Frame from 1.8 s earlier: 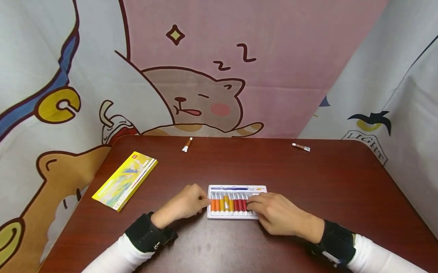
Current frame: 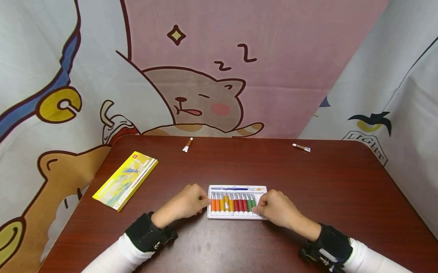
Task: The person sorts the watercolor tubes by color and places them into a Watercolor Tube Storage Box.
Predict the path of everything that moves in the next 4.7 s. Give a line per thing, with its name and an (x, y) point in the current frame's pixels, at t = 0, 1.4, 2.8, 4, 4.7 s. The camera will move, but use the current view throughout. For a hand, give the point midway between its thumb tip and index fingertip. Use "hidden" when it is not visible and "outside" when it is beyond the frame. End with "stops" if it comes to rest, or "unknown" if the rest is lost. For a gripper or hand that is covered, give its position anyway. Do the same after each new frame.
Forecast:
reddish-brown paint tube: (188, 145) (188, 145) (190, 147) (233, 197) (257, 184)
left hand: (206, 208) (206, 208) (185, 148) (232, 197) (212, 202)
right hand: (256, 215) (256, 214) (256, 214) (234, 203) (252, 190)

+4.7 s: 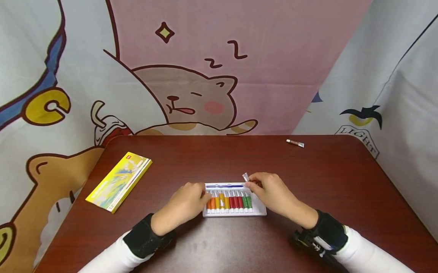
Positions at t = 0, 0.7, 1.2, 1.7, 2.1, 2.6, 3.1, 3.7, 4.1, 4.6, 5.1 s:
reddish-brown paint tube: (250, 181) (254, 201) stops
left hand: (207, 201) (202, 206) stops
right hand: (246, 187) (251, 203) (252, 204) (254, 206) (258, 209) (256, 209) (256, 209) (257, 205) (272, 162) (292, 144) (295, 149)

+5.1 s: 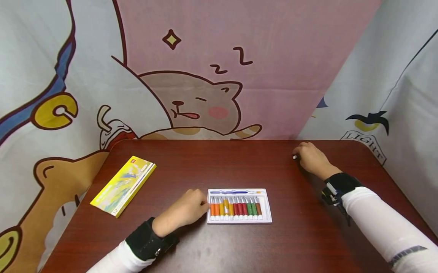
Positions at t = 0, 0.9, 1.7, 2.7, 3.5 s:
dark brown paint tube: (298, 155) (297, 155) (278, 189) (263, 209) (263, 211)
right hand: (299, 154) (297, 158) (274, 187) (265, 210) (266, 214)

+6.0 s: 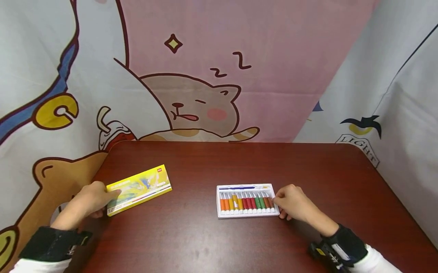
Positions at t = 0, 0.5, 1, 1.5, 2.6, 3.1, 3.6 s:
white plastic paint tray: (247, 201) (252, 187) (250, 183) (250, 183) (244, 183) (240, 182) (232, 181)
yellow cardboard box sleeve: (138, 190) (161, 188) (184, 186) (195, 185) (213, 183) (220, 182) (227, 181)
left hand: (110, 198) (131, 193) (157, 189) (169, 186) (188, 183) (197, 181) (202, 183)
right hand: (275, 205) (278, 193) (275, 188) (274, 187) (270, 186) (267, 184) (259, 184)

